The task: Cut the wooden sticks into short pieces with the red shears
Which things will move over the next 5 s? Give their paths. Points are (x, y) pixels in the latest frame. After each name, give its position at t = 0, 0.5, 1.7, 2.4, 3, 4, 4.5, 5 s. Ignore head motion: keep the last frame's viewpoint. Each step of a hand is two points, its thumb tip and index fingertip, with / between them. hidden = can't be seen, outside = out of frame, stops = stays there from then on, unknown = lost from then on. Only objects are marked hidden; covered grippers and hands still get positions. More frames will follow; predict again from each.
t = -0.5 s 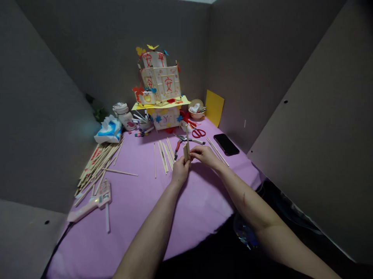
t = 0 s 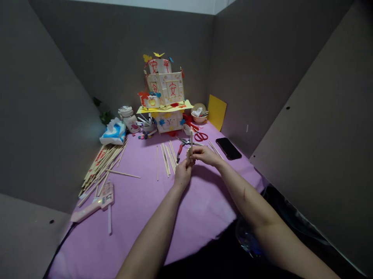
red-handled shears: (184, 144) (184, 144) (192, 130) (189, 131) (213, 142) (205, 162) (206, 158) (206, 157)
right hand: (190, 158)/(189, 158) (189, 157)/(190, 159) (205, 128)/(204, 128) (189, 148)/(200, 129) (211, 159)/(218, 137) (214, 184)/(211, 156) (217, 176)/(214, 158) (218, 175)/(216, 160)

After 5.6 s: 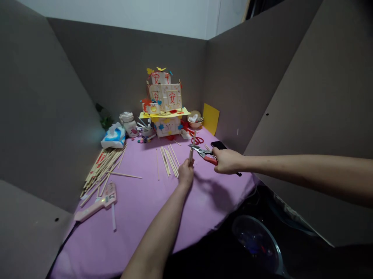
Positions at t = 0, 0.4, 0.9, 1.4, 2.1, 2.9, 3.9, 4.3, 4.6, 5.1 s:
red-handled shears: (206, 155) (207, 154) (204, 156) (204, 155) (206, 144) (188, 145) stops
wooden stick: (214, 157) (214, 157) (214, 157) (214, 157) (214, 157) (214, 157) (212, 151) (200, 147) (197, 145) (194, 145)
right hand: (218, 167)/(213, 156) (217, 167)/(213, 153) (214, 170)/(212, 156) (219, 167)/(209, 153) (220, 155)/(216, 150) (188, 155)/(192, 150) (216, 155)/(215, 155) (197, 155)/(197, 155) (195, 154)/(196, 155) (194, 155)/(194, 157)

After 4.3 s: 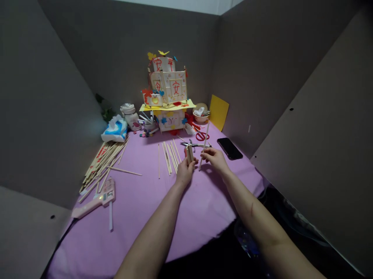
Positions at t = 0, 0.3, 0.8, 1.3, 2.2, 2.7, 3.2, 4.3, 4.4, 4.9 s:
wooden stick: (204, 146) (201, 144) (198, 145) (195, 143) (196, 144) (197, 145) (196, 144) (192, 143) stops

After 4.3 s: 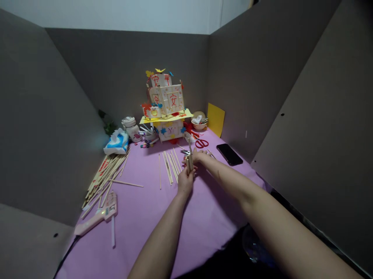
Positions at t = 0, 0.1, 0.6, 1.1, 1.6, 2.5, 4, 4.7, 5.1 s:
red-handled shears: (186, 153) (186, 152) (187, 153) (220, 159) (211, 164) (201, 163) (183, 154) (186, 153) (186, 153)
wooden stick: (212, 155) (212, 155) (212, 155) (212, 155) (212, 155) (212, 155) (212, 155) (211, 160) (199, 159)

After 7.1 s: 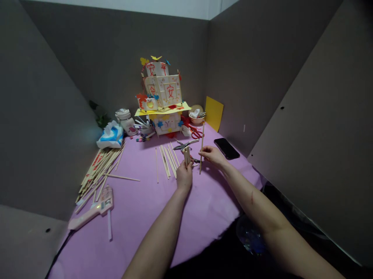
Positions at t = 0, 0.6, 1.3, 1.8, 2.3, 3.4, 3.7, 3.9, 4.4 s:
wooden stick: (202, 149) (195, 148) (192, 146) (191, 146) stops
right hand: (198, 154)/(202, 153) (193, 155)/(194, 156) (193, 156)/(191, 156) (192, 155)/(191, 156) (192, 156)/(191, 156) (193, 144)/(189, 143) (188, 151)/(189, 147) (186, 156)/(187, 142) (190, 156)/(195, 149)

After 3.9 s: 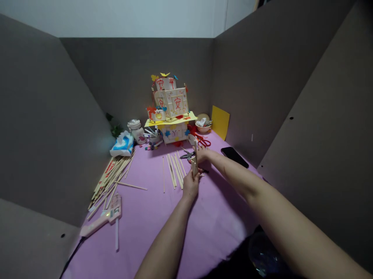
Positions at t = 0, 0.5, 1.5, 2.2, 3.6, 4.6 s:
red-handled shears: (190, 156) (191, 157) (210, 170) (207, 170) (211, 166) (211, 168)
wooden stick: (196, 156) (195, 155) (199, 155) (200, 156) (203, 153) (203, 155)
right hand: (193, 165)/(193, 151) (197, 165)/(201, 158) (220, 181)/(226, 171) (218, 181)/(221, 168) (223, 177)/(222, 166) (224, 176)/(222, 166)

